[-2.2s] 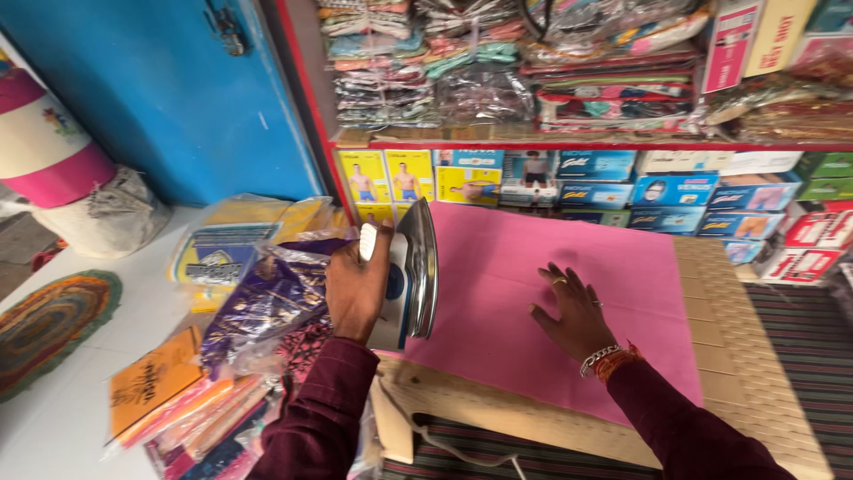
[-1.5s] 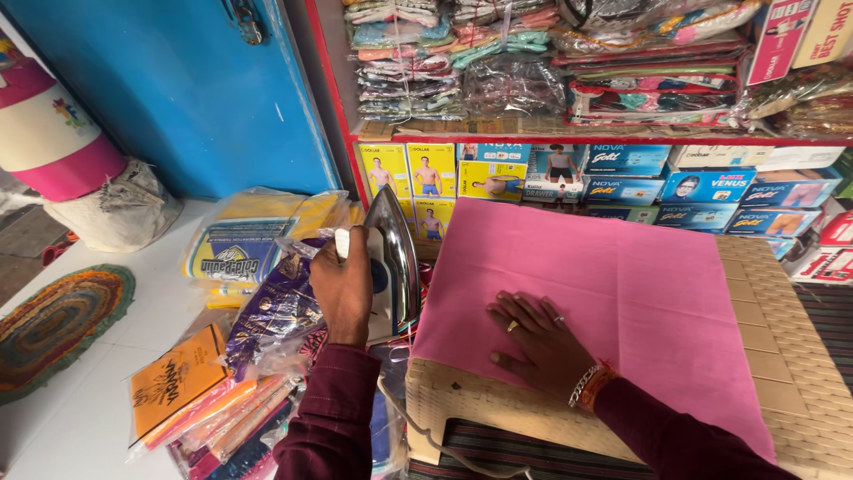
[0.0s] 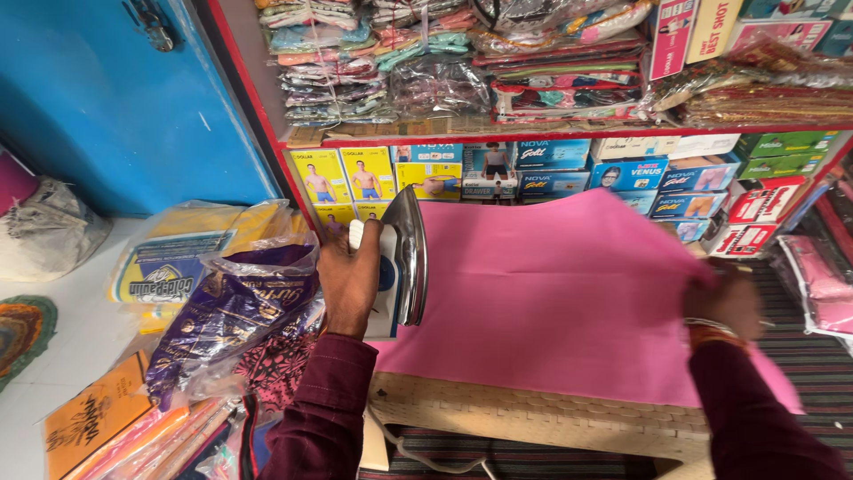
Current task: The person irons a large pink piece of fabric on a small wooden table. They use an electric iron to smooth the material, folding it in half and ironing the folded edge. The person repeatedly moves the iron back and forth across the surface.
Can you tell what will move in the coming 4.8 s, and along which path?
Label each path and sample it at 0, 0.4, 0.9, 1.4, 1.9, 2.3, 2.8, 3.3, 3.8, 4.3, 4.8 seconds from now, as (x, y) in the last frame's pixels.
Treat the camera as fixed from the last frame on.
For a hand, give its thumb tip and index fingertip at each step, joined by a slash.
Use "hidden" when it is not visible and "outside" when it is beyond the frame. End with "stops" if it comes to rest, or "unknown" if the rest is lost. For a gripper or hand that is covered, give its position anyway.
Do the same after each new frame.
white and chrome electric iron: (397, 267) (387, 261) (316, 274) (244, 292) (266, 284) (336, 272) (355, 291) (352, 294) (345, 297) stops
large pink fabric: (546, 300) (543, 302) (543, 302) (525, 294) (561, 288) (578, 282) (585, 282) (584, 284) (584, 291) (603, 285) (624, 265)
left hand: (373, 221)/(370, 225) (351, 221)/(351, 230) (261, 248)/(287, 256) (179, 274)/(214, 281) (202, 267)/(233, 269) (288, 258)/(309, 267) (301, 271)/(317, 277) (299, 265)/(313, 267) (239, 239)/(224, 249) (546, 338)/(493, 274) (580, 307)/(498, 257)
right hand: (698, 277)/(705, 270) (574, 273)/(599, 236) (389, 367)/(387, 316) (380, 340)/(376, 329) (453, 262)/(461, 251) (489, 251)/(489, 242) (485, 245)/(486, 241) (484, 242)/(483, 244) (499, 237)/(497, 257) (521, 224)/(507, 232) (563, 194)/(522, 185)

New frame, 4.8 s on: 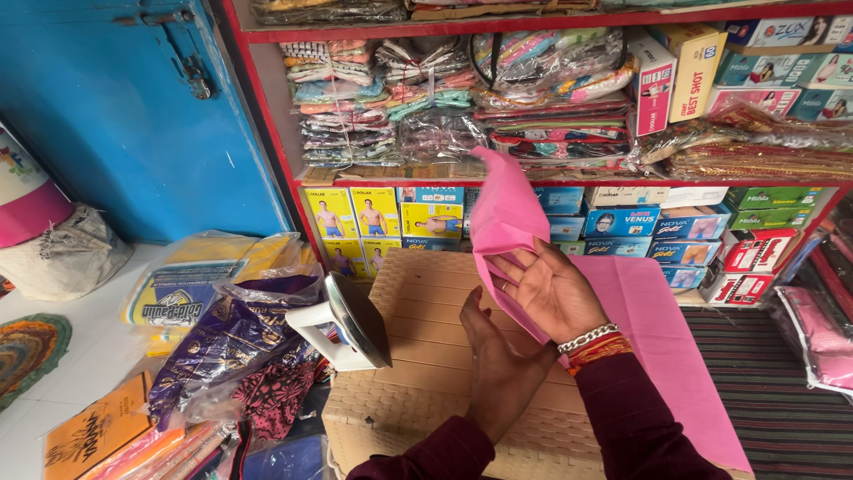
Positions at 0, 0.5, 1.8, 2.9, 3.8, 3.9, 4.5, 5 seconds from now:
large pink fabric: (606, 307) (574, 280) (576, 311) (575, 371) (566, 361) (566, 346) (572, 341) (564, 336)
left hand: (555, 341)/(483, 292) (537, 356)/(532, 349) (483, 353)/(497, 343) (512, 381)/(508, 351) (501, 398)/(501, 358) (506, 400)/(507, 350) (500, 376)/(473, 358) (481, 380)/(463, 360)
right hand: (539, 237)/(506, 228) (567, 220)/(557, 229) (703, 314)/(708, 309) (606, 326)/(611, 321) (614, 285)/(620, 289) (596, 272)/(612, 257) (500, 340)/(510, 307) (495, 354)/(504, 316)

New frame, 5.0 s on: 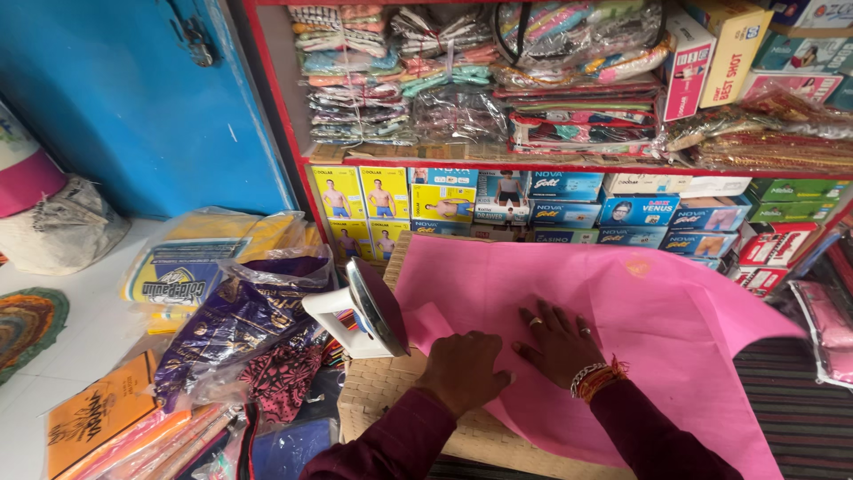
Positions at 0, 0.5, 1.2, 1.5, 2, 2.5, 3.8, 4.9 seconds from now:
white and chrome electric iron: (363, 313) (363, 313) (355, 309) (322, 290) (293, 268) (370, 339) (404, 341) (406, 306)
large pink fabric: (593, 333) (559, 330) (560, 332) (558, 329) (545, 335) (560, 332) stops
left hand: (508, 380)/(488, 358) (352, 261)/(342, 250) (340, 306)/(344, 295) (321, 262)/(318, 284) (290, 235)/(289, 239) (385, 288)/(366, 278) (415, 301)/(394, 299) (417, 269)/(394, 268)
right hand: (517, 348)/(526, 308) (469, 340)/(473, 321) (450, 348)/(465, 324) (446, 320)/(456, 318) (445, 342)/(459, 308) (444, 346)/(454, 303) (476, 329)/(489, 293) (478, 326)/(491, 291)

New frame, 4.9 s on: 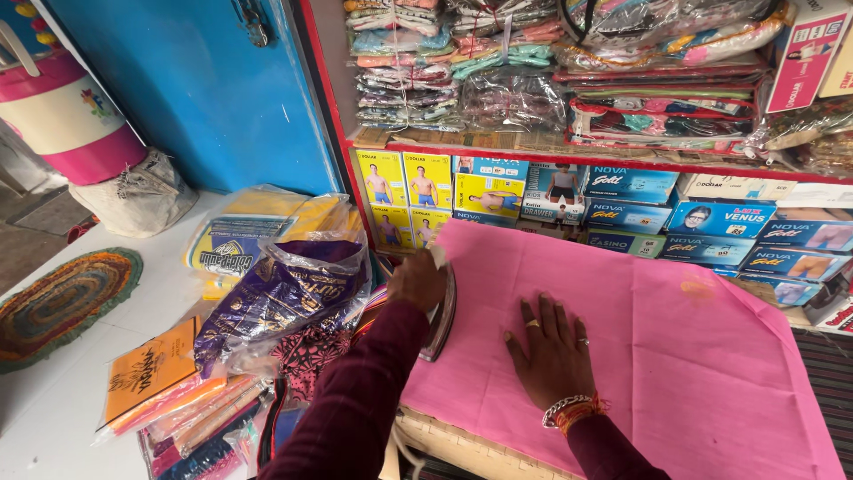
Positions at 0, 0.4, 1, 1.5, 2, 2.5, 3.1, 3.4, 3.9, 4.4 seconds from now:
white and chrome electric iron: (433, 304) (421, 327) (416, 322) (417, 313) (422, 353) (444, 321) (469, 343) (483, 343) (486, 331) (475, 372)
left hand: (449, 266)/(425, 262) (437, 291)/(417, 286) (434, 285)/(414, 282) (430, 274)/(410, 272) (438, 314)/(418, 308) (461, 282)/(439, 276) (490, 305)/(469, 301) (505, 306)/(483, 299) (507, 294)/(484, 288) (496, 331)/(474, 322)
right hand: (508, 336)/(527, 298) (504, 336)/(524, 299) (504, 337)/(523, 299) (504, 335)/(524, 297) (503, 338)/(523, 300) (502, 337)/(521, 298) (537, 349)/(555, 307) stops

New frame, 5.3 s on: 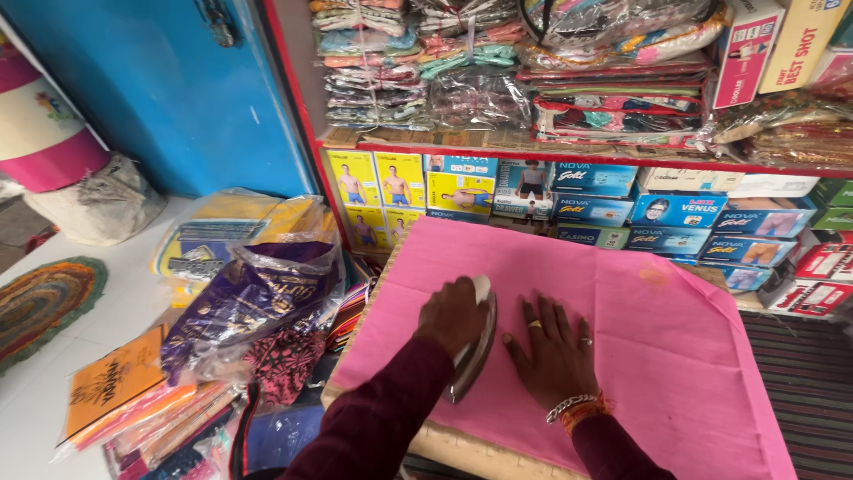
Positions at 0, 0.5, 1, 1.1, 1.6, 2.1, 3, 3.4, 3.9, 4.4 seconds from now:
white and chrome electric iron: (469, 340) (477, 290) (472, 270) (461, 268) (453, 278) (427, 279) (438, 325) (463, 309) (463, 356) (439, 361)
left hand: (487, 301)/(468, 296) (490, 256)/(473, 254) (486, 233)/(470, 233) (471, 231)/(459, 231) (468, 245)/(452, 242) (444, 242)/(420, 237) (454, 288)/(433, 281) (483, 275)/(461, 269) (495, 334)/(473, 316) (486, 353)/(461, 334)
right hand: (508, 336)/(526, 296) (507, 337)/(529, 293) (505, 338)/(530, 292) (504, 339)/(529, 293) (506, 339)/(525, 290) (508, 340)/(528, 294) (512, 338)/(534, 297) (513, 338)/(533, 297) (536, 331)/(545, 303) (554, 343)/(569, 309)

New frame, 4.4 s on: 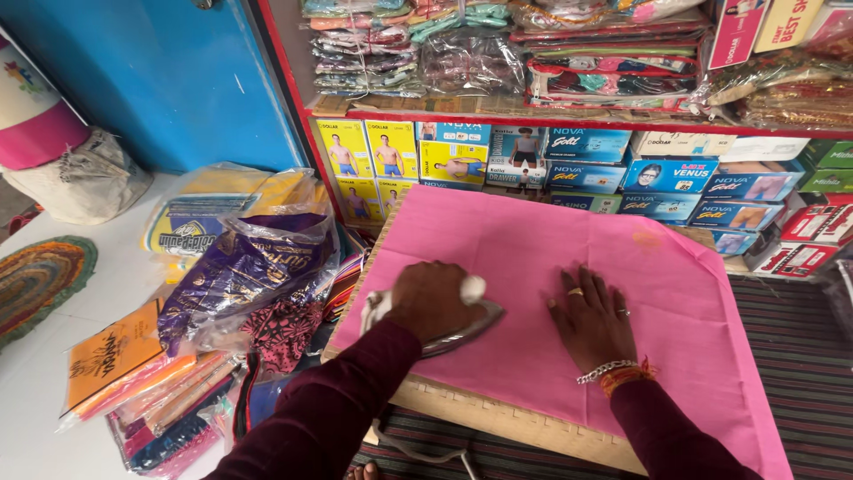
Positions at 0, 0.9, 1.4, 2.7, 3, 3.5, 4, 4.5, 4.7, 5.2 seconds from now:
white and chrome electric iron: (440, 320) (446, 328) (460, 328) (434, 285) (433, 305) (415, 269) (397, 251) (391, 239) (382, 211) (381, 224)
large pink fabric: (553, 309) (553, 309) (553, 309) (553, 309) (553, 309) (553, 309) (533, 313) (527, 304) (519, 310) (539, 317)
left hand: (487, 312)/(462, 294) (487, 334)/(474, 312) (514, 319)/(486, 301) (454, 247)/(426, 242) (455, 264)/(426, 257) (425, 230)/(399, 229) (403, 210)/(375, 210) (394, 197)/(365, 198) (387, 180)/(353, 184) (383, 182)/(359, 191)
right hand: (553, 303)/(569, 271) (565, 304)/(573, 269) (561, 296)/(571, 263) (487, 290)/(502, 257) (484, 290)/(502, 255) (449, 314)/(459, 269) (387, 373)/(399, 316) (394, 340)/(389, 329) (372, 350)/(353, 326) (360, 341)/(353, 329)

